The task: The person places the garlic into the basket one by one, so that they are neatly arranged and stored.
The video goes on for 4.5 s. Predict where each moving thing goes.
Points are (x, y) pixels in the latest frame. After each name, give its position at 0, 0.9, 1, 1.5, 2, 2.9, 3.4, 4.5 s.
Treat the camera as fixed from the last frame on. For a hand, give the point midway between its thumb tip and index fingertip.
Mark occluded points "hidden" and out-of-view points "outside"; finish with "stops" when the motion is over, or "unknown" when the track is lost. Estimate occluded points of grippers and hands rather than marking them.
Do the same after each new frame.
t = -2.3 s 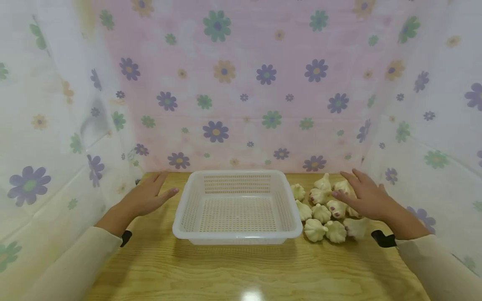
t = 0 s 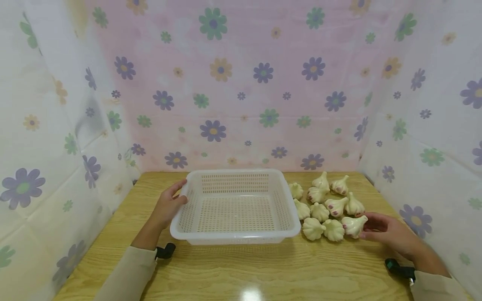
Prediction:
garlic bulb: (353, 226) (353, 224) (353, 225) (357, 222) (360, 212) (327, 188) (301, 179) (261, 174)
right hand: (367, 223) (363, 225) (362, 225) (364, 224) (367, 212) (333, 190) (307, 182) (264, 177)

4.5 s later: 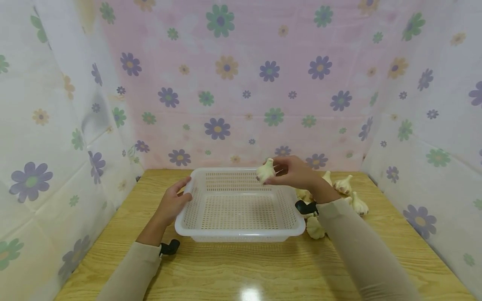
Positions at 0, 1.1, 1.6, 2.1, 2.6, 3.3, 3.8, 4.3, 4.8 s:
garlic bulb: (266, 172) (229, 181) (219, 186) (210, 191) stops
right hand: (269, 176) (232, 185) (225, 193) (216, 195) (216, 196) (217, 194) (218, 194) (217, 185) (227, 177)

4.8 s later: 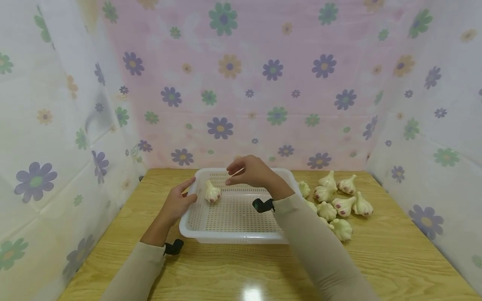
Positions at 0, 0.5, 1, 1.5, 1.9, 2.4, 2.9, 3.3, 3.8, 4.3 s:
right hand: (230, 178) (246, 174) (266, 178) (298, 186) (323, 194) (347, 199) (354, 214) (353, 221) (351, 225) (352, 225)

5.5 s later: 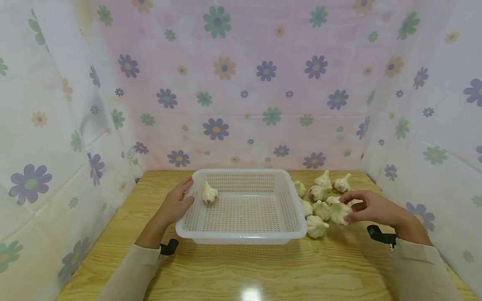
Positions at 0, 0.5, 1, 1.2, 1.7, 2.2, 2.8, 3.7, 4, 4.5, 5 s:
garlic bulb: (340, 213) (337, 206) (327, 198) (318, 194) (299, 181) (278, 175) (254, 178) (233, 185) (231, 188) (227, 191) (226, 193)
right hand: (349, 210) (345, 205) (335, 198) (329, 193) (307, 181) (290, 180) (259, 182) (238, 185) (238, 188) (234, 191) (235, 193)

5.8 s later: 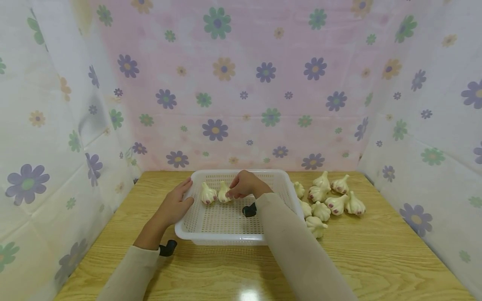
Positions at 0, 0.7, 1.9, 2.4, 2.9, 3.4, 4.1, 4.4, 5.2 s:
right hand: (232, 194) (233, 194) (230, 176) (237, 173) (260, 173) (292, 182) (321, 207) (325, 214) (324, 222)

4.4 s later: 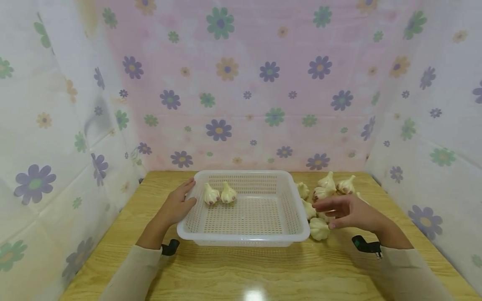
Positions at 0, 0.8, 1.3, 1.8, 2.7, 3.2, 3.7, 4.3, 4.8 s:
garlic bulb: (319, 229) (320, 229) (321, 232) (319, 234) (322, 232) (321, 227) (322, 222) (324, 217) (322, 207)
right hand: (329, 215) (328, 224) (328, 230) (327, 233) (325, 233) (325, 229) (330, 227) (333, 220) (327, 208)

